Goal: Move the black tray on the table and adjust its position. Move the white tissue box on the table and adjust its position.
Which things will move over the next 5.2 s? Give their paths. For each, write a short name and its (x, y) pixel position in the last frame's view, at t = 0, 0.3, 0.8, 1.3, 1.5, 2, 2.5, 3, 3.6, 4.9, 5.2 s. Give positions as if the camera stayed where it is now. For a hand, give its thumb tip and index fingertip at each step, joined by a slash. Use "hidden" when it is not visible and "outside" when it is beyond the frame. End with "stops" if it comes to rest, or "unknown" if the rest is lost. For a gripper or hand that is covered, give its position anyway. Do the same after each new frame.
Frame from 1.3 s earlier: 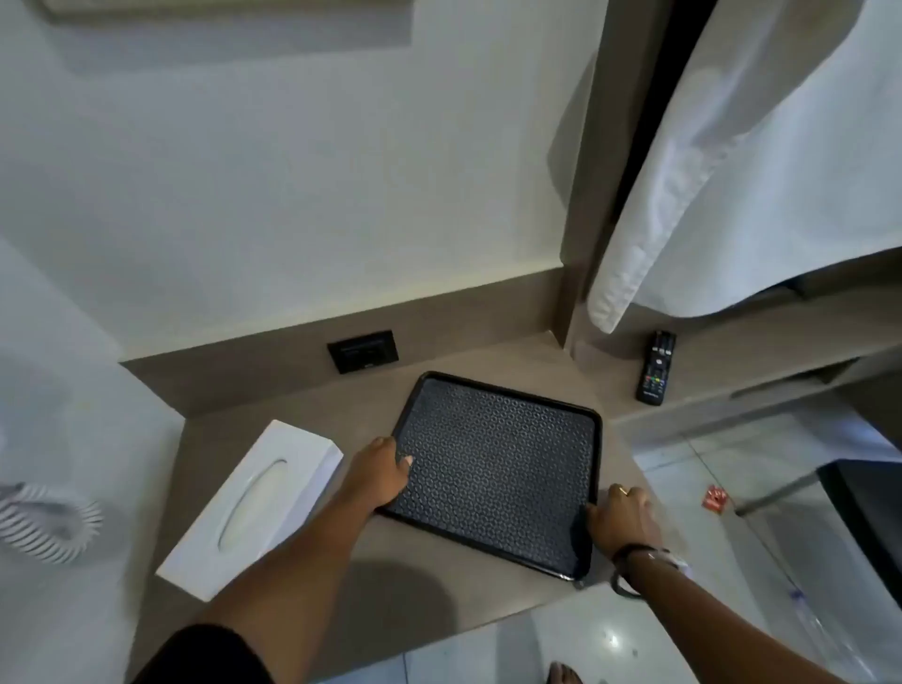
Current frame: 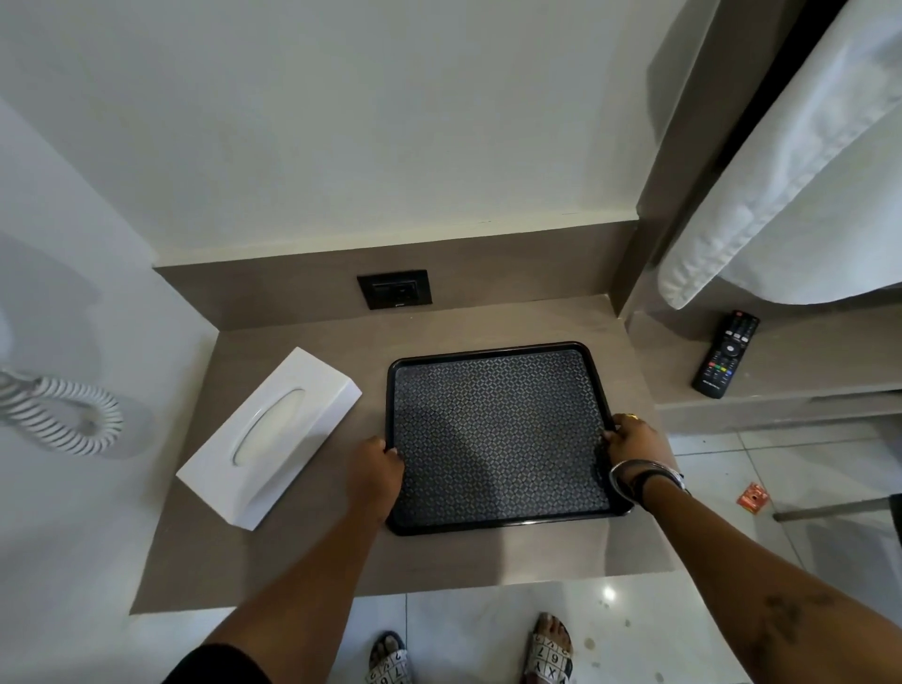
black tray: (499, 437) (498, 435) (502, 434) (497, 415) (493, 402) (486, 369) stops
white tissue box: (271, 434) (271, 434) (271, 434) (271, 434) (271, 434) (271, 434) (271, 434) (271, 434) (270, 431) (242, 394) (239, 395)
left hand: (390, 452)/(389, 467) (405, 451)/(381, 442) (496, 584)/(465, 516) (497, 561)/(462, 492) (493, 538)/(459, 475) (481, 487)/(448, 433) (481, 483)/(447, 428) (378, 437)/(333, 399) (315, 428)/(250, 383) (285, 383)/(200, 369) (278, 379)/(219, 359)
right hand: (610, 432)/(608, 430) (601, 436)/(630, 416) (533, 576)/(556, 526) (517, 548)/(543, 487) (511, 526)/(537, 469) (501, 481)/(525, 432) (500, 470)/(523, 422) (413, 523)/(432, 464) (367, 500)/(429, 469) (375, 504)/(429, 468) (374, 505)/(428, 468)

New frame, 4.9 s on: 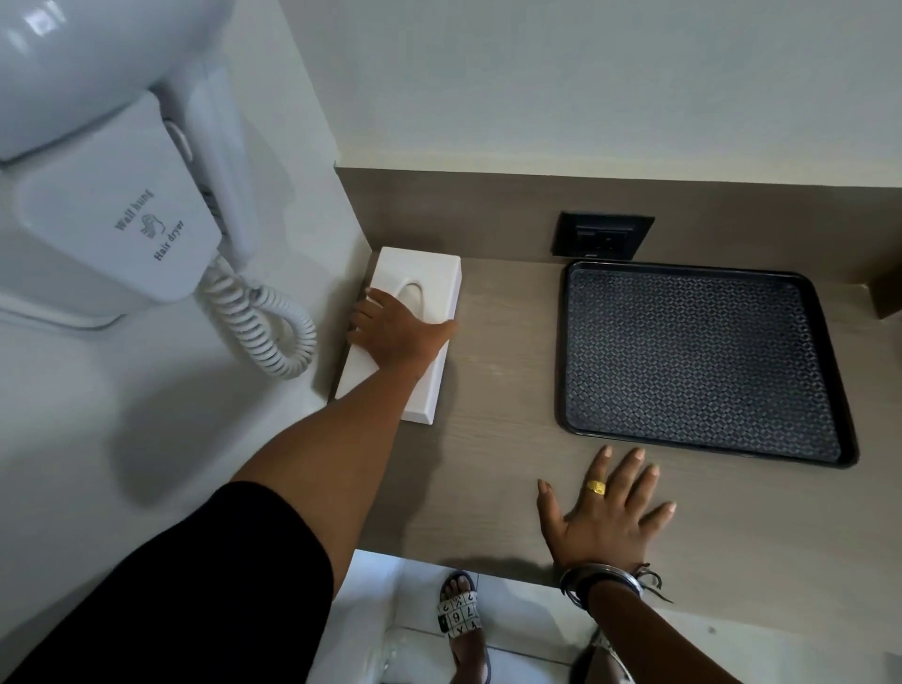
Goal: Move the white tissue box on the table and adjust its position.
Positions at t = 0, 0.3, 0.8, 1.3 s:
white tissue box: (403, 330) (402, 330) (400, 327) (390, 307)
left hand: (456, 327)/(367, 294) (451, 322)/(388, 287) (449, 388)/(420, 341) (425, 357)/(408, 320)

